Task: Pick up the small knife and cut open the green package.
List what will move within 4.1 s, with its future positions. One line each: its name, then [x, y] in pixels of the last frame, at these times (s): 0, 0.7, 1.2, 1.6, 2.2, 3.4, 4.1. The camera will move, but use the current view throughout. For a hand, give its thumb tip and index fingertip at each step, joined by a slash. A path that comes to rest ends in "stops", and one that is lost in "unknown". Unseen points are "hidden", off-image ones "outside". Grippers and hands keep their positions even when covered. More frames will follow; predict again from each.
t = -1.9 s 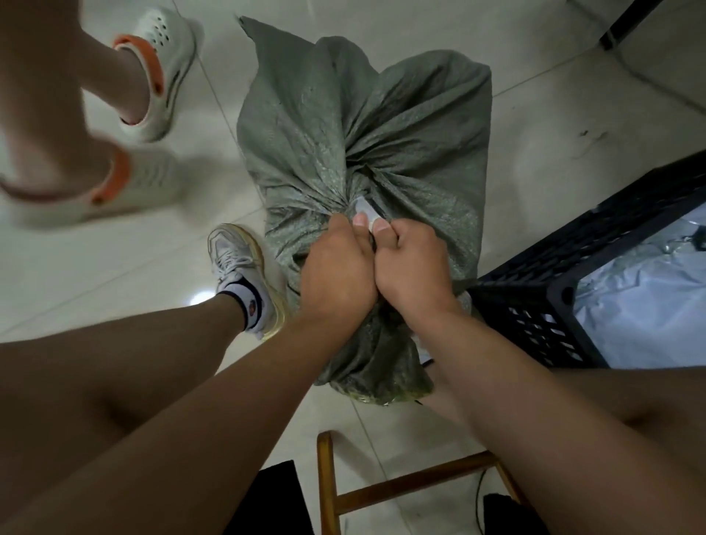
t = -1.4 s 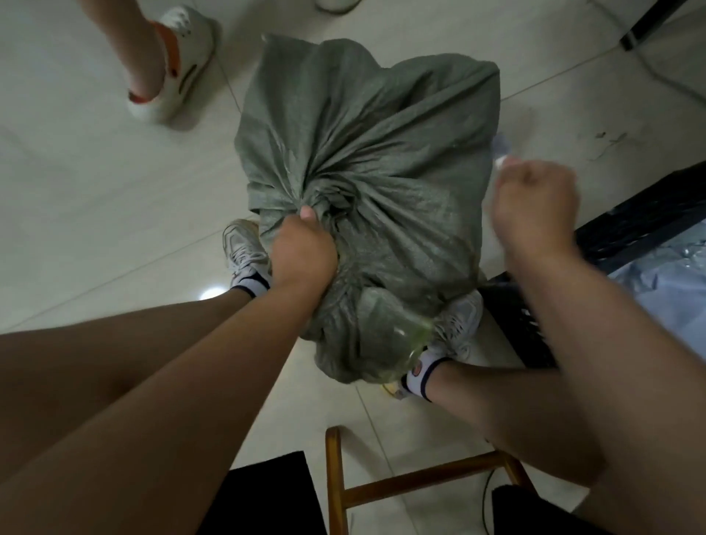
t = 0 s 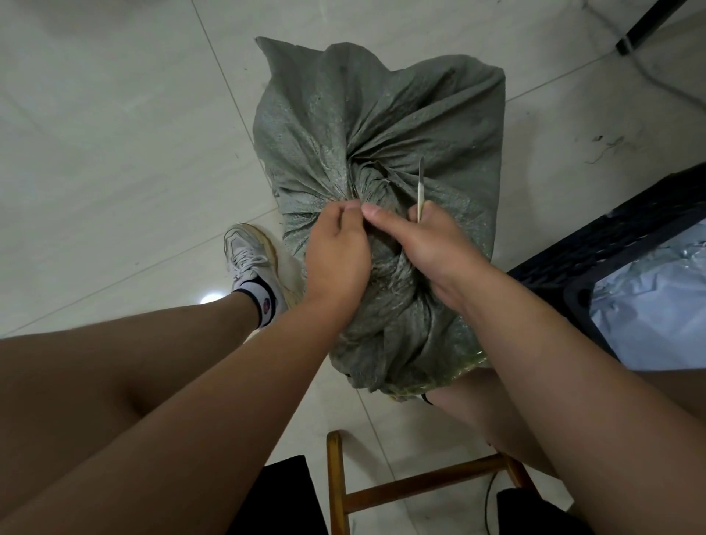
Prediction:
green woven sack: [381, 193] [393, 208] [393, 200] [386, 206] [376, 193] [393, 157] [349, 130]
small knife with pale handle: [420, 195] [463, 166] [470, 120] [501, 88] [577, 89] outside outside
left hand: [351, 205]/[365, 206] [263, 198]/[286, 214] [410, 226]/[400, 201] [339, 143]/[346, 170] [413, 121]/[340, 98] [379, 12]/[415, 8] outside
right hand: [363, 205]/[398, 217] [397, 188]/[423, 183] [396, 153]/[444, 152] [429, 110]/[447, 130] [463, 110]/[468, 110] outside outside/[400, 4]

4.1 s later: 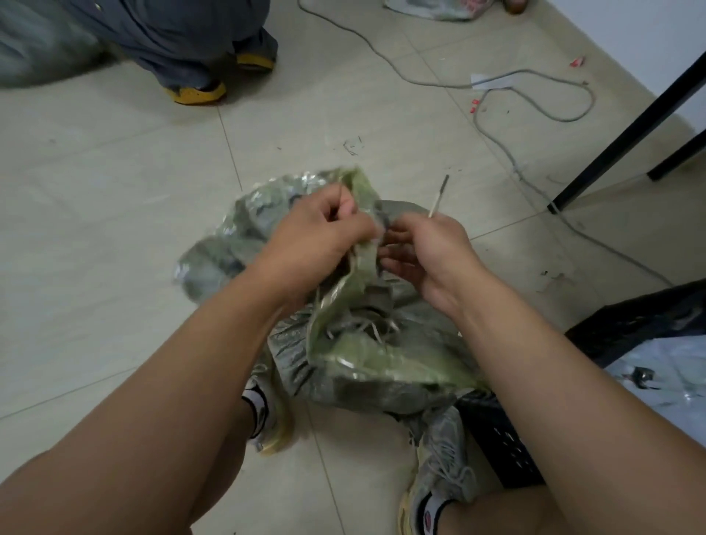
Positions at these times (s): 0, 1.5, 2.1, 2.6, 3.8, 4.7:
green woven sack: [347, 303] [352, 281] [351, 297] [375, 318] [365, 353] [364, 354]
small knife with pale handle: [438, 199] [516, 133] [429, 205] [455, 250] [433, 204] [435, 202]
left hand: [378, 224]/[352, 228] [294, 182]/[319, 185] [304, 187]/[249, 76] [367, 209]/[365, 196] [355, 238]/[339, 204] [344, 216]/[339, 226]
right hand: [389, 223]/[383, 226] [468, 184]/[487, 143] [403, 243]/[416, 239] [453, 283]/[460, 278] [397, 246]/[415, 233] [396, 242]/[421, 232]

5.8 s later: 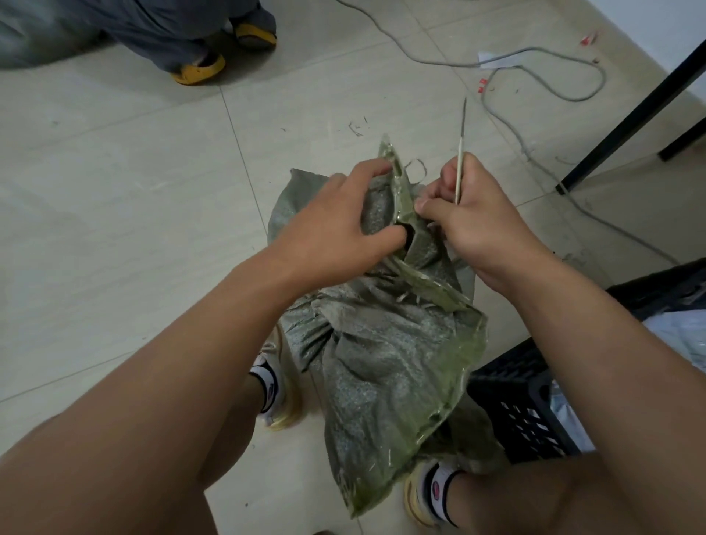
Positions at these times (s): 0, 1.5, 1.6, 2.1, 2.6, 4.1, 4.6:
small knife with pale handle: [460, 158] [452, 150] [449, 152] [424, 158] [408, 209] [400, 227] [402, 231]
left hand: [408, 224]/[392, 155] [397, 211]/[377, 212] [393, 213]/[363, 201] [379, 227]/[384, 178] [380, 225]/[365, 151] [368, 226]/[374, 146] [365, 222]/[378, 140]
right hand: [415, 200]/[440, 185] [418, 192]/[436, 184] [416, 197]/[433, 189] [417, 169]/[433, 178] [406, 204]/[404, 219] [407, 228]/[413, 247] [406, 231]/[410, 251]

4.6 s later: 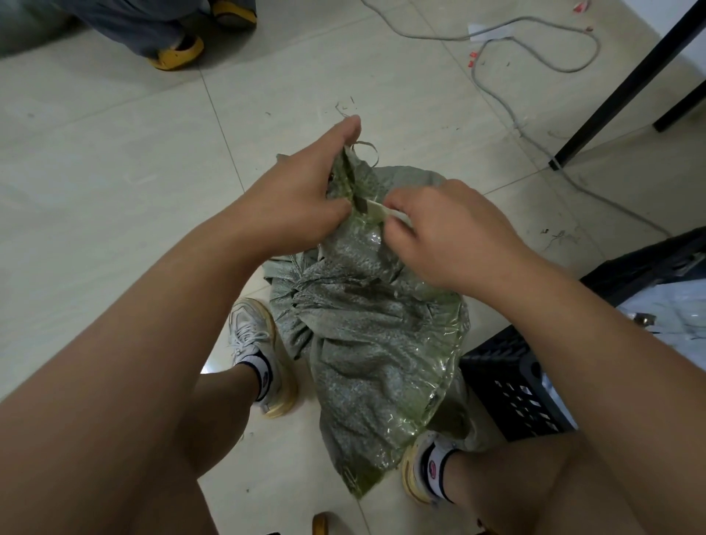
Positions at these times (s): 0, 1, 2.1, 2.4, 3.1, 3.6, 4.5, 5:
green woven sack: [373, 314] [365, 318] [357, 306] [358, 299] [364, 304] [364, 297] [362, 305] [363, 304]
small knife with pale handle: [382, 208] [399, 216] [418, 167] [409, 184] [414, 172] [407, 171] [408, 208] [399, 216]
left hand: [344, 201]/[354, 113] [359, 203]/[347, 130] [304, 149]/[274, 150] [324, 154]/[270, 141] [383, 147]/[346, 191] [380, 178]/[370, 197] [363, 239]/[376, 192] [365, 236]/[372, 173]
right hand: [386, 208]/[392, 229] [401, 215]/[426, 238] [421, 182]/[424, 194] [356, 208]/[391, 227] [391, 210]/[410, 216] [382, 204]/[400, 208] [413, 210]/[408, 221] [403, 216]/[396, 228]

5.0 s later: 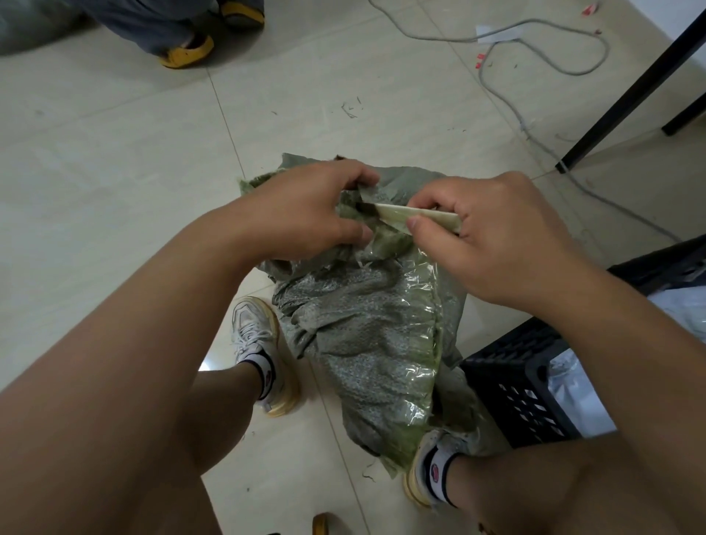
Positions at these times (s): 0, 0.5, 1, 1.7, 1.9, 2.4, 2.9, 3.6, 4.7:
small knife with pale handle: [408, 215] [399, 221] [387, 232] [411, 213] [398, 225] [386, 232] [389, 227] [435, 189] [395, 224]
left hand: [373, 235]/[380, 172] [365, 232]/[381, 165] [360, 235]/[382, 164] [350, 229]/[366, 151] [353, 225]/[369, 147] [356, 230]/[372, 153] [346, 224]/[370, 146] [310, 212]/[366, 139] [345, 210]/[386, 192]
right hand: [413, 215]/[405, 227] [402, 219]/[398, 234] [388, 231]/[388, 238] [416, 210]/[413, 226] [401, 222]/[400, 237] [386, 232]/[388, 239] [394, 225]/[396, 232] [436, 192]/[425, 174] [387, 225]/[380, 215]

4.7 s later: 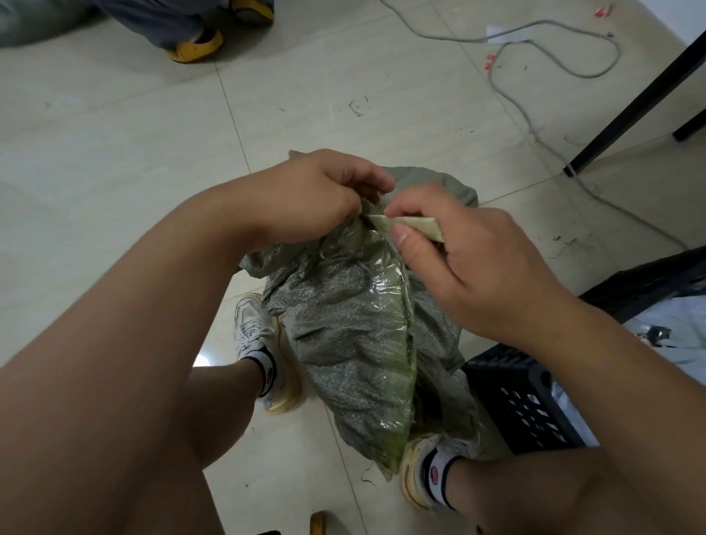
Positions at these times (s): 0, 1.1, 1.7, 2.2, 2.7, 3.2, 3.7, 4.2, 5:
green woven sack: [362, 300] [363, 302] [365, 302] [363, 302] [363, 303] [364, 305] [363, 304] [361, 303] [384, 284]
small knife with pale handle: [404, 225] [403, 224] [411, 219] [403, 220] [406, 216] [397, 225] [414, 221] [441, 175] [487, 141]
left hand: [353, 209]/[395, 192] [347, 195]/[390, 175] [349, 213]/[400, 174] [349, 212]/[399, 169] [350, 209]/[397, 161] [349, 212]/[399, 166] [341, 209]/[391, 165] [332, 201]/[379, 145] [407, 164]/[356, 145]
right hand: [396, 226]/[389, 216] [400, 229]/[388, 215] [414, 218]/[407, 213] [404, 221]/[394, 212] [410, 209]/[400, 207] [397, 230]/[385, 220] [416, 218]/[410, 215] [451, 176]/[425, 141] [434, 216]/[460, 131]

